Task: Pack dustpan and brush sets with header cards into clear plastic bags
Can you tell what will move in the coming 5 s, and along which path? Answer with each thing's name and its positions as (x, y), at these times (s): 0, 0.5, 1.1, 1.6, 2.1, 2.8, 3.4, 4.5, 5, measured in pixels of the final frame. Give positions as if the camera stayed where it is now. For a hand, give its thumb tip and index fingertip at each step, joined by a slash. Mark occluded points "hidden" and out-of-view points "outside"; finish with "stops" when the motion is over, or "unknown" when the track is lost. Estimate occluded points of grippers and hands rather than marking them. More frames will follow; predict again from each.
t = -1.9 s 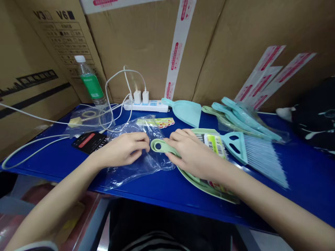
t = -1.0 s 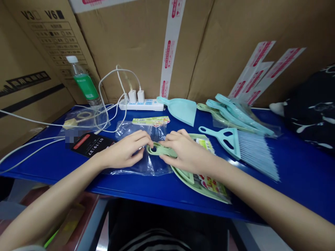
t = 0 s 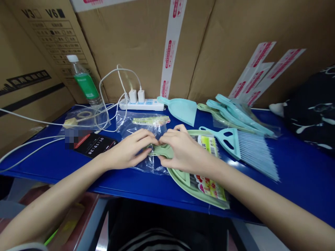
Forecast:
green dustpan and brush set with header card: (198, 166) (204, 167) (208, 162) (200, 163) (197, 160) (198, 158) (199, 155) (180, 160) (175, 158)
clear plastic bag: (146, 152) (143, 147) (149, 143) (147, 142) (148, 143) (148, 143) (151, 149) (149, 153) (149, 153)
left hand: (150, 148)/(159, 148) (122, 125)/(126, 125) (127, 135)/(130, 133) (133, 133)/(132, 133) (134, 131)/(132, 130) (135, 129)/(131, 128) (138, 131)/(133, 129) (142, 139)/(137, 133) (139, 138)/(133, 133)
right hand: (160, 156)/(160, 154) (165, 152)/(166, 150) (170, 149)/(170, 147) (167, 149)/(166, 146) (176, 135)/(175, 141) (182, 133)/(183, 140) (186, 128)/(185, 136) (175, 130)/(172, 138) (177, 131)/(183, 140)

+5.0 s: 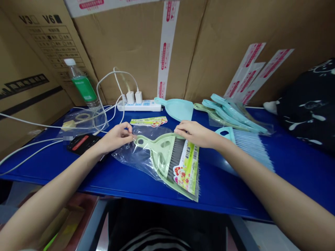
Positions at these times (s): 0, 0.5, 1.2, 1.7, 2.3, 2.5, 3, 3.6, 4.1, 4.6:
green dustpan and brush set with header card: (172, 157) (161, 154) (156, 152) (158, 147) (158, 147) (159, 147) (158, 148) (155, 145) stops
clear plastic bag: (147, 153) (146, 154) (148, 155) (160, 153) stops
left hand: (136, 138)/(130, 134) (129, 135)/(128, 132) (123, 132)/(130, 134) (123, 134)/(128, 135) (124, 134)/(128, 135) (124, 134)/(128, 135) (123, 134)/(128, 136) (122, 131)/(127, 132) (123, 129)/(125, 129) (124, 130)/(126, 129)
right hand: (174, 130)/(180, 140) (177, 131)/(183, 139) (185, 136)/(178, 138) (189, 129)/(183, 130) (179, 150)/(173, 140) (177, 152)/(174, 139) (183, 152)/(189, 143) (188, 158)/(192, 145) (182, 152)/(176, 137) (182, 156)/(177, 139)

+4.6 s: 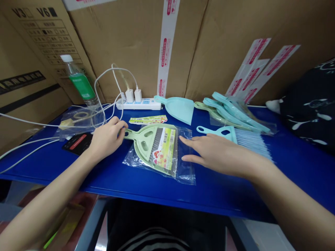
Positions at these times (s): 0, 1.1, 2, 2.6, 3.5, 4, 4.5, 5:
green dustpan and brush set with header card: (153, 144) (153, 145) (156, 146) (157, 146) (155, 148) (162, 146) (161, 143) (164, 140)
clear plastic bag: (160, 153) (160, 153) (164, 155) (163, 158) (163, 159) (171, 163) (167, 155) (167, 150)
left hand: (123, 128)/(125, 128) (126, 129)/(127, 130) (141, 160)/(142, 156) (131, 132)/(135, 131) (129, 130)/(131, 131) (147, 189)/(157, 173) (141, 158)/(147, 164) (145, 156)/(145, 156)
right hand: (182, 156)/(177, 138) (173, 157)/(171, 142) (187, 135)/(181, 135) (188, 135)/(184, 139) (191, 141)/(187, 143) (201, 146)/(193, 146) (202, 150)/(196, 156) (190, 159)/(191, 158)

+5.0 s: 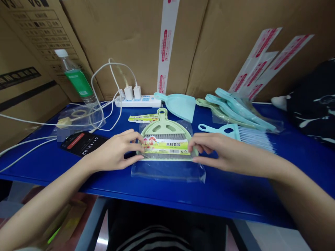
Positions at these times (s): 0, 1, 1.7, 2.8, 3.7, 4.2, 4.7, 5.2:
left hand: (144, 156)/(145, 155) (147, 153)/(147, 155) (147, 155)/(149, 160) (146, 159)/(152, 163) (136, 173)/(145, 169) (143, 153)/(144, 161) (148, 159)/(145, 165) (148, 157)/(146, 163)
right hand: (191, 159)/(193, 157) (179, 160)/(183, 161) (180, 158)/(175, 164) (179, 160)/(167, 165) (182, 166)/(179, 168) (179, 171)/(181, 170) (180, 164)/(186, 168) (183, 159)/(187, 169)

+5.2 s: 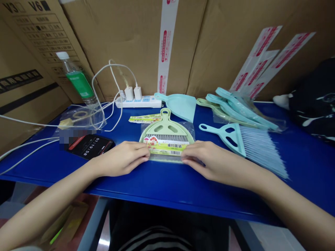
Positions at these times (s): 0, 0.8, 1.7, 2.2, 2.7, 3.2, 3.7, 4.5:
left hand: (149, 158)/(147, 163) (151, 155)/(151, 159) (150, 159)/(150, 164) (151, 161)/(152, 164) (158, 162)/(152, 167) (156, 163)/(152, 167) (158, 158)/(150, 165) (150, 144)/(154, 143)
right hand: (184, 159)/(188, 169) (182, 155)/(189, 163) (178, 165)/(181, 168) (176, 163)/(177, 170) (177, 169)/(175, 169) (176, 167)/(173, 173) (177, 157)/(182, 166) (185, 152)/(175, 149)

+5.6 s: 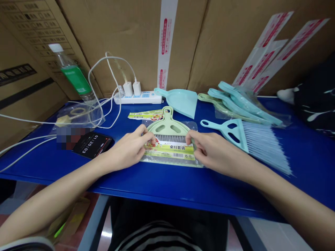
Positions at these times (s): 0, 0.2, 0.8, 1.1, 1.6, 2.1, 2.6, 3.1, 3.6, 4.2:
left hand: (139, 145)/(152, 145) (144, 142)/(150, 146) (153, 149)/(149, 147) (149, 146)/(151, 147) (148, 149)/(168, 153) (143, 147)/(157, 151) (144, 147)/(142, 153) (141, 147)/(143, 146) (140, 145)/(141, 146) (141, 146)/(143, 145)
right hand: (198, 149)/(189, 148) (194, 147)/(188, 147) (186, 148)/(191, 154) (189, 147)/(192, 152) (187, 147)/(172, 153) (198, 148)/(188, 158) (193, 146)/(204, 154) (198, 150)/(200, 146) (197, 149)/(198, 148) (196, 150)/(196, 150)

